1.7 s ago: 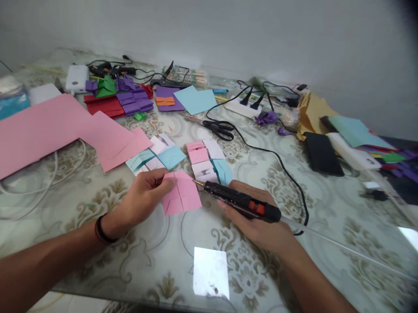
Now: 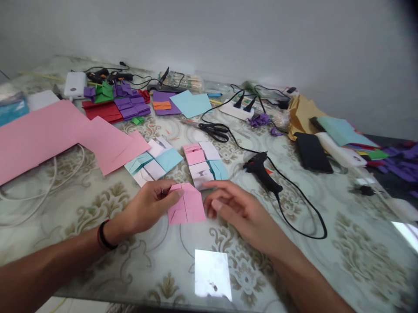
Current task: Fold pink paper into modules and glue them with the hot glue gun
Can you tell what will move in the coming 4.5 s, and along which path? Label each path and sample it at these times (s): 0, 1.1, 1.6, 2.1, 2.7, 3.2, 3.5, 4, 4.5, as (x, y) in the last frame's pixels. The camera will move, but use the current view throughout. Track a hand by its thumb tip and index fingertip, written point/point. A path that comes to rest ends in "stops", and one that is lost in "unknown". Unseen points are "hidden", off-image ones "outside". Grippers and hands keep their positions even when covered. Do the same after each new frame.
folded pink paper module: (185, 203) (194, 220) (191, 219) (192, 221) (192, 225) (190, 217) (191, 217) (189, 215) (196, 209)
left hand: (180, 190)/(164, 202) (187, 201)/(196, 200) (192, 210)/(194, 203) (193, 213)/(190, 224) (193, 216)/(187, 228) (193, 213)/(179, 222) (193, 218)/(182, 224) (190, 217)/(181, 224) (194, 220)/(193, 223)
right hand: (213, 199)/(204, 188) (209, 210)/(199, 212) (197, 214)/(195, 207) (197, 211)/(203, 223) (200, 211)/(204, 223) (204, 210)/(207, 222) (195, 217)/(204, 229) (195, 220)/(208, 232) (196, 217)/(202, 233)

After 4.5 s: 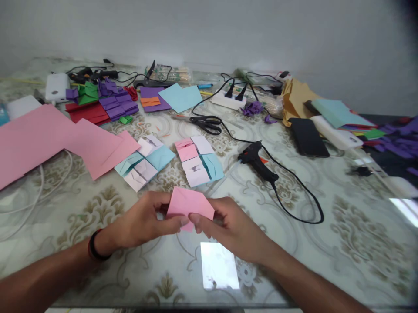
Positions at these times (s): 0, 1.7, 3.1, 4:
folded pink paper module: (189, 207) (177, 166) stops
black hot glue gun: (257, 161) (284, 168) (247, 194) (255, 190)
left hand: (186, 218)/(187, 221) (169, 176)/(179, 181) (171, 176)/(179, 185) (170, 176)/(179, 186)
right hand: (189, 216)/(196, 230) (251, 180)/(250, 187) (220, 202)/(212, 198) (225, 197)/(220, 196)

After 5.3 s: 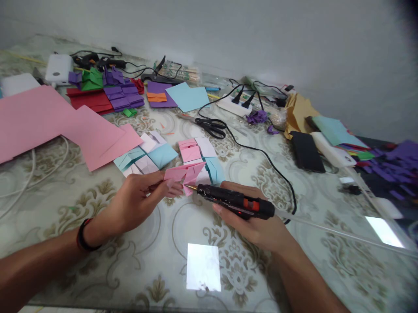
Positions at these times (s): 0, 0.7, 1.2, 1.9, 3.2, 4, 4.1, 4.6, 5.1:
folded pink paper module: (184, 176) (182, 173) (180, 168) (178, 165) (191, 185) (193, 202) (192, 204) (187, 204) (181, 208)
black hot glue gun: (236, 201) (238, 200) (241, 200) (241, 200) (253, 174) stops
left hand: (174, 183)/(184, 188) (173, 179)/(181, 188) (173, 174)/(178, 181) (171, 170)/(175, 179) (182, 190)/(188, 208) (188, 219)/(189, 232) (188, 218)/(193, 221) (183, 206)/(179, 213) (184, 206)/(174, 217)
right hand: (213, 203)/(230, 215) (215, 204)/(228, 215) (217, 203)/(231, 214) (218, 202)/(228, 213) (223, 194)/(223, 177) (199, 209)/(202, 212) (197, 209)/(201, 213) (195, 206)/(208, 216) (196, 205)/(204, 218)

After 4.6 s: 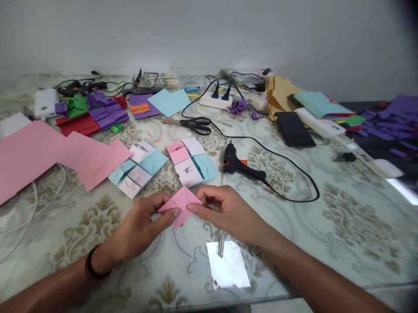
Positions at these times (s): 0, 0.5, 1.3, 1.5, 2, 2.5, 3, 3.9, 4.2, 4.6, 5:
folded pink paper module: (181, 205) (176, 210) (173, 217) (181, 219) (183, 214) (180, 218) (198, 188) (185, 210) (187, 202) (187, 204) (184, 209)
left hand: (178, 208)/(177, 216) (178, 208)/(172, 220) (179, 211)/(169, 224) (182, 215)/(175, 226) (185, 216)/(189, 215) (185, 215)/(184, 224) (182, 219)/(179, 228) (176, 204)/(174, 226) (174, 211)/(170, 230) (179, 215)/(179, 226) (176, 207)/(171, 218)
right hand: (187, 206)/(202, 213) (188, 205)/(198, 215) (190, 213)/(198, 218) (191, 207)/(199, 215) (189, 208)/(203, 217) (181, 218)/(202, 227) (206, 181)/(214, 200) (188, 212)/(202, 218) (193, 196)/(206, 208) (191, 201)/(206, 210) (188, 207)/(203, 215)

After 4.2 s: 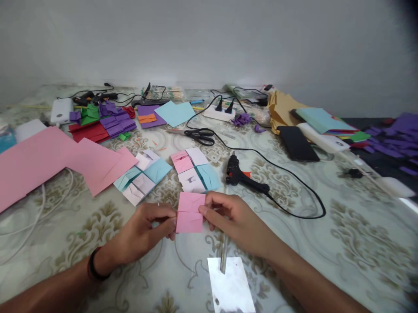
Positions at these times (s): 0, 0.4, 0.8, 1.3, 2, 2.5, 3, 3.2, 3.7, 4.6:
folded pink paper module: (190, 212) (190, 214) (186, 219) (185, 216) (182, 233) (182, 235) (180, 232) (184, 235) (183, 231) (188, 223)
left hand: (177, 220)/(172, 240) (181, 224)/(181, 236) (178, 217)/(174, 227) (181, 217)/(178, 229) (181, 235)/(168, 243) (180, 238)/(173, 246) (179, 232)/(171, 243) (182, 238)/(172, 247) (183, 227)/(178, 239) (181, 219)/(180, 238)
right hand: (196, 206)/(209, 219) (194, 211)/(209, 221) (191, 217)/(205, 226) (189, 218)/(203, 226) (187, 227)/(193, 236) (185, 230)/(195, 240) (192, 217)/(193, 225) (183, 230)/(199, 244) (185, 230)/(203, 241) (191, 218)/(207, 231)

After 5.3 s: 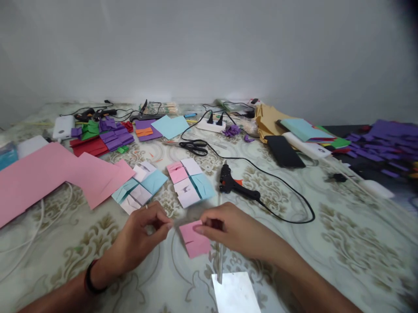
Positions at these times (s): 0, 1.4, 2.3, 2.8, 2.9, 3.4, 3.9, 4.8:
black hot glue gun: (234, 184) (233, 174) (235, 194) (234, 194) (234, 195) (236, 194) (239, 192) (247, 189)
pink, white and blue four-module paper panel: (190, 181) (191, 188) (197, 193) stops
left hand: (169, 222)/(170, 230) (185, 212)/(198, 189) (193, 218)/(206, 205) (191, 219)/(206, 204) (191, 218)/(206, 204) stops
right hand: (196, 227)/(209, 237) (225, 179)/(228, 182) (221, 197)/(229, 198) (221, 197)/(231, 199) (221, 197)/(231, 199) (224, 198)/(232, 198) (227, 195)/(239, 198) (235, 195)/(242, 195)

